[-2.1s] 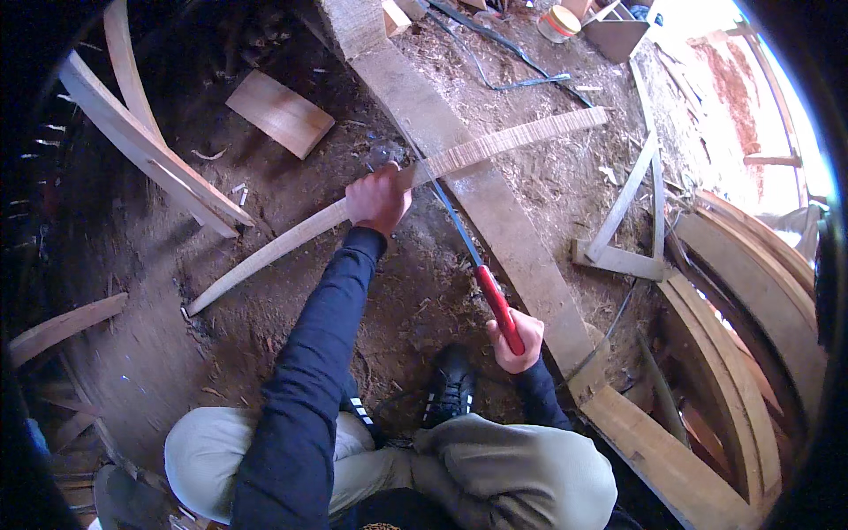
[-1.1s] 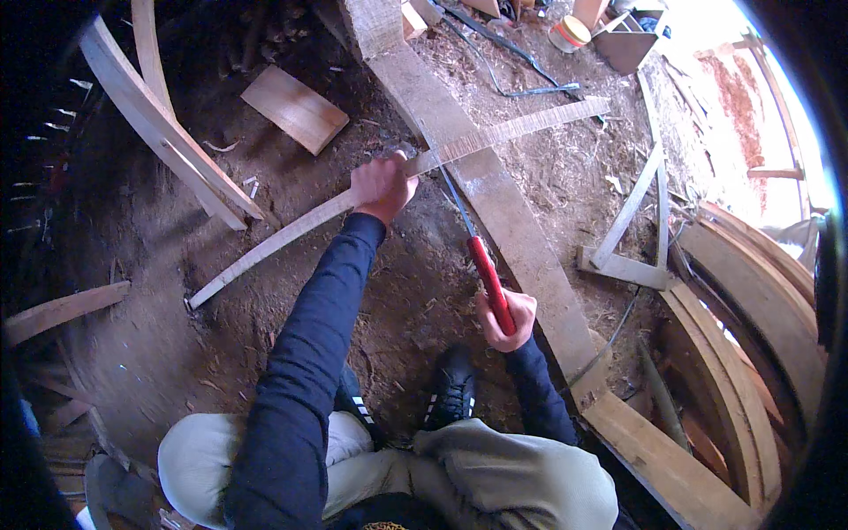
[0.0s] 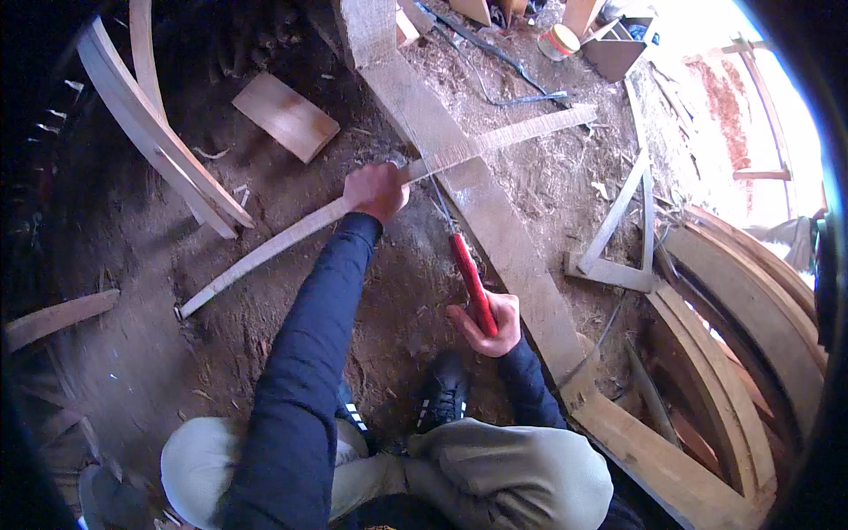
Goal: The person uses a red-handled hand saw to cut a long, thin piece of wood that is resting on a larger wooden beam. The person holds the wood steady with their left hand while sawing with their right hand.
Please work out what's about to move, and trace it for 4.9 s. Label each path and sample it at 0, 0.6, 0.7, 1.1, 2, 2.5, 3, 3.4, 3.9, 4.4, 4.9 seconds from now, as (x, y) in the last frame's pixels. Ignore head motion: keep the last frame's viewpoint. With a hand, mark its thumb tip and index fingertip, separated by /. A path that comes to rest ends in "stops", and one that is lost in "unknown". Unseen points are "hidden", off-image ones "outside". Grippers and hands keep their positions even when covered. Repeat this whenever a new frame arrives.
red-handled hand saw: (458, 244) (461, 242) (464, 250) (469, 226) (461, 217) (452, 217) (462, 244) (452, 230) (450, 226) (465, 269) (453, 220)
right hand: (455, 311)/(476, 317) (457, 313)/(477, 318) (460, 320)/(479, 326) (474, 282)/(481, 298) (470, 280)/(478, 294) (457, 269)/(466, 283) (463, 293)/(468, 300) (458, 291)/(461, 293) (452, 286)/(459, 295) (464, 318)/(468, 322) (460, 287)/(463, 294)

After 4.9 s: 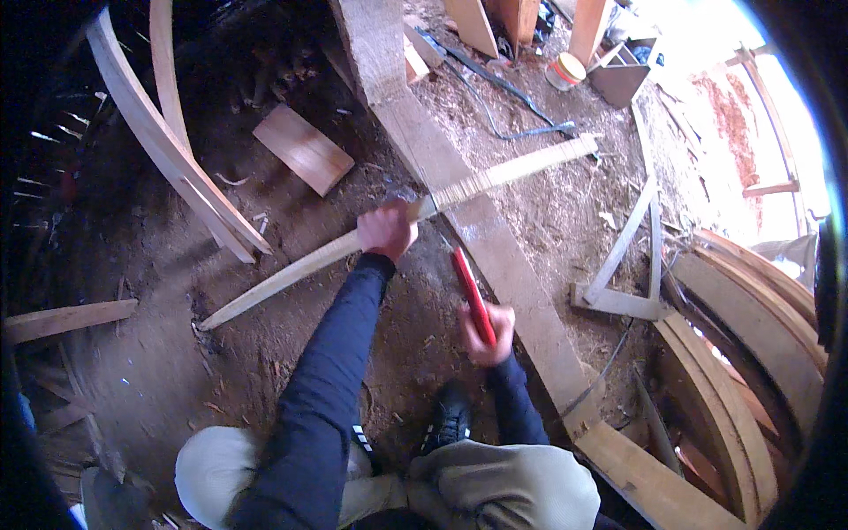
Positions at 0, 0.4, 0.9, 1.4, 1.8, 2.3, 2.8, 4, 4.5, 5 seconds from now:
red-handled hand saw: (458, 256) (452, 243) (473, 307) (448, 242) (451, 250) (476, 316) (460, 258) (456, 259) (465, 304) (465, 296)
right hand: (464, 320)/(467, 326) (459, 310)/(463, 314) (468, 342)/(469, 346) (455, 310)/(462, 320) (455, 311)/(464, 324) (469, 350)/(472, 355) (464, 323)/(467, 329) (457, 323)/(462, 329) (463, 355)/(466, 353) (468, 348)/(476, 355)

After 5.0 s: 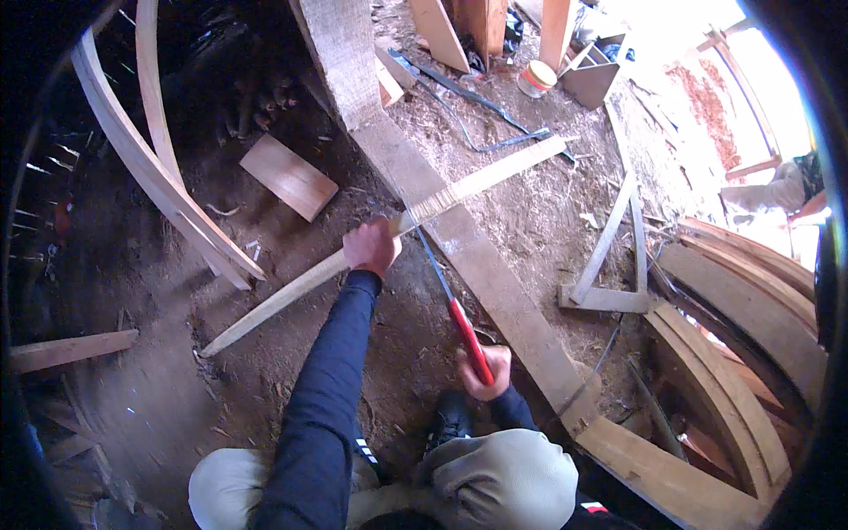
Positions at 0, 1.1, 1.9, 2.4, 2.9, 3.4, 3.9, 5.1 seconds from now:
red-handled hand saw: (454, 307) (462, 303) (435, 269) (458, 299) (460, 305) (441, 275) (458, 329) (458, 317)
right hand: (461, 356)/(469, 363) (463, 349)/(470, 354) (447, 333)/(454, 336) (459, 349)/(465, 352) (460, 351)/(466, 356) (454, 339)/(458, 342) (456, 374)/(464, 374) (457, 362)/(464, 362)

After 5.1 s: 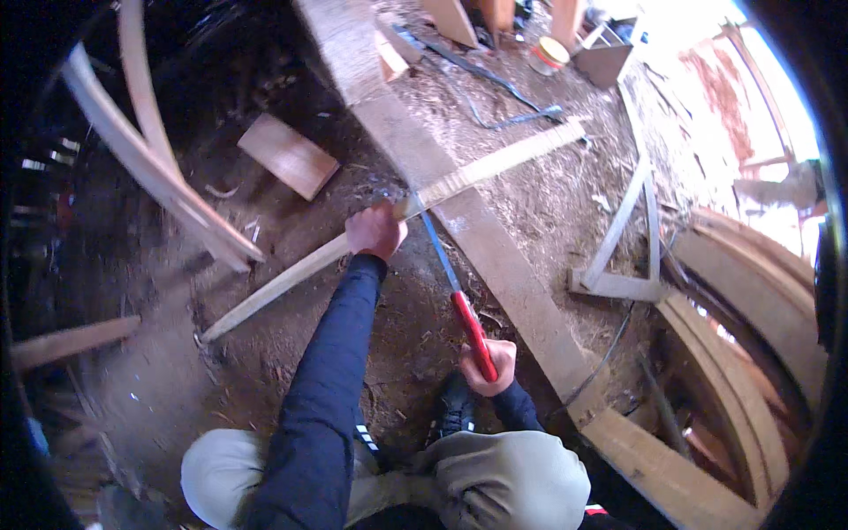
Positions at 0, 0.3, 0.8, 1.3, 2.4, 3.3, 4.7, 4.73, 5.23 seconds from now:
red-handled hand saw: (458, 299) (461, 291) (457, 255) (438, 254) (433, 267) (458, 300) (454, 300) (449, 292) (417, 221)
right hand: (457, 348)/(465, 348) (462, 338)/(465, 339) (456, 322)/(467, 331) (442, 308)/(452, 319) (450, 325)/(461, 331) (460, 343)/(468, 346) (459, 346)/(467, 354) (457, 342)/(466, 349) (431, 300)/(447, 302)

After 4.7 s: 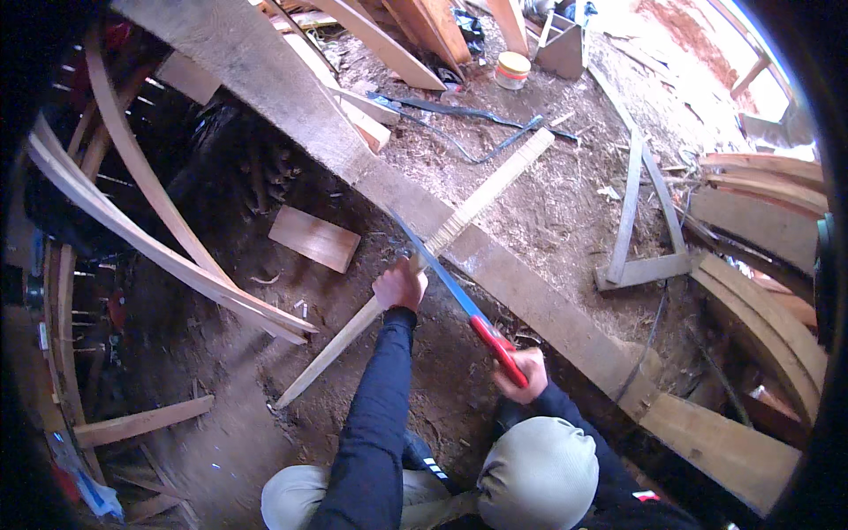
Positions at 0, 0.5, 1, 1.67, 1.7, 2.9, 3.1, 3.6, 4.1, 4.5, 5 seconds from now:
red-handled hand saw: (478, 323) (437, 269) (452, 298) (466, 278) (472, 279) (535, 270) (582, 251) (531, 245) (502, 230) (499, 230) (486, 246)
long thin curved wood strip: (421, 258) (428, 257) (420, 257) (424, 255) (427, 253) (417, 261) (415, 263) (416, 270) (418, 280) (419, 273) (411, 263)
left hand: (414, 270)/(405, 270) (419, 267)/(411, 269) (421, 261)/(410, 268) (415, 271)/(404, 255) (411, 273)/(401, 256) (415, 292)/(400, 278) (412, 296)/(400, 279) (409, 301)/(399, 270) (406, 291)/(404, 279) (412, 296)/(404, 276) (410, 283)/(396, 261)
right hand: (494, 366)/(503, 371) (465, 334)/(479, 333) (476, 347)/(488, 349) (494, 326)/(494, 315) (497, 324)/(495, 314) (566, 363)/(580, 358) (599, 370)/(616, 369) (581, 336)/(598, 328) (554, 311)/(570, 306) (554, 313)/(571, 312) (544, 321)/(557, 317)

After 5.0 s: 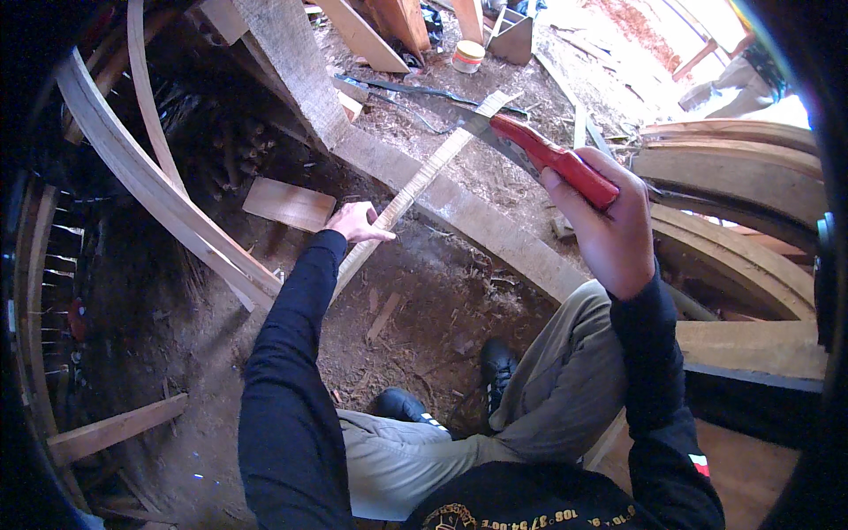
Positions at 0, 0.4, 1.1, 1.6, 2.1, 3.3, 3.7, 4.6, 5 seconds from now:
red-handled hand saw: (506, 127) (507, 129) (503, 134) (495, 176) (497, 173) (551, 177) (557, 210) (458, 236) (463, 237)
long thin curved wood strip: (386, 221) (386, 213) (392, 216) (390, 222) (390, 222) (398, 216) (396, 223) (398, 223) (403, 220)
left hand: (388, 237)/(372, 220) (380, 231)/(370, 215) (386, 233)/(372, 217) (364, 217)/(361, 210) (371, 202)/(357, 213) (402, 234)/(382, 211) (399, 233)/(386, 229) stops
right hand: (554, 173)/(560, 176) (557, 176)/(563, 181) (553, 178)/(560, 182) (544, 205)/(564, 212) (546, 205)/(562, 210) (588, 215)/(585, 222) (583, 277)/(583, 270) (486, 264)/(493, 271) (488, 264)/(497, 272)

